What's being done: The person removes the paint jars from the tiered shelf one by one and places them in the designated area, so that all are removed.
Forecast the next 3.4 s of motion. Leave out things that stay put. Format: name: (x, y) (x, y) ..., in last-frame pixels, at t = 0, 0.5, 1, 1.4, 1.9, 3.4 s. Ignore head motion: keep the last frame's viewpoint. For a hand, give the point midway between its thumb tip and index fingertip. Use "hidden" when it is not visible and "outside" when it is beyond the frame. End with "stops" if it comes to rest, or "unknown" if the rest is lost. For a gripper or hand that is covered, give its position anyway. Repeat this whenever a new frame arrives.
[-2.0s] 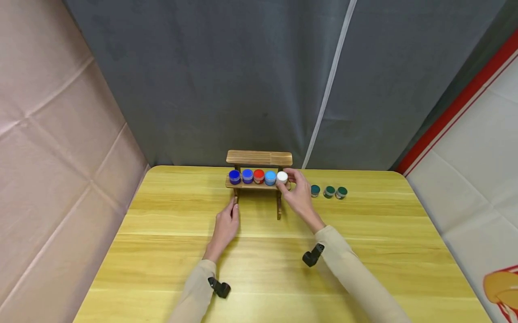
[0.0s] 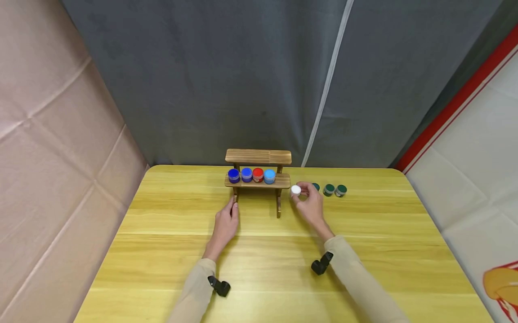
right hand: (295, 191) (294, 195) (292, 197) (291, 197) (293, 192) (290, 174)

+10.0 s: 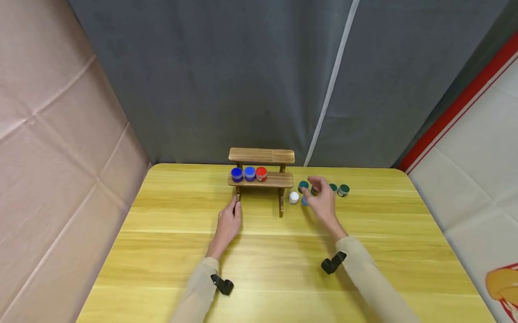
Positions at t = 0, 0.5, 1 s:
right hand: (306, 184) (297, 178) (282, 176)

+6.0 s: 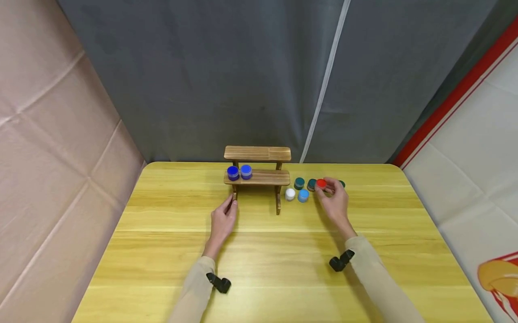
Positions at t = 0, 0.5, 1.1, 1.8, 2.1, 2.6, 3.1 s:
red paint jar: (321, 185) (319, 192) (318, 195) (317, 194) (317, 194) (317, 194) hidden
right hand: (321, 184) (320, 191) (319, 195) (322, 189) (319, 185) (308, 179) (292, 174)

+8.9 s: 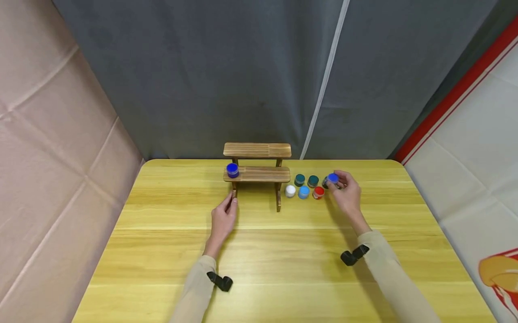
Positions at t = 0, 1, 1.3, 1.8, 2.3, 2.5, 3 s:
medium blue paint jar: (332, 179) (333, 192) (334, 192) (332, 191) (332, 191) (332, 191) hidden
right hand: (332, 177) (334, 190) (334, 190) (336, 186) (326, 179) (321, 178) (307, 175)

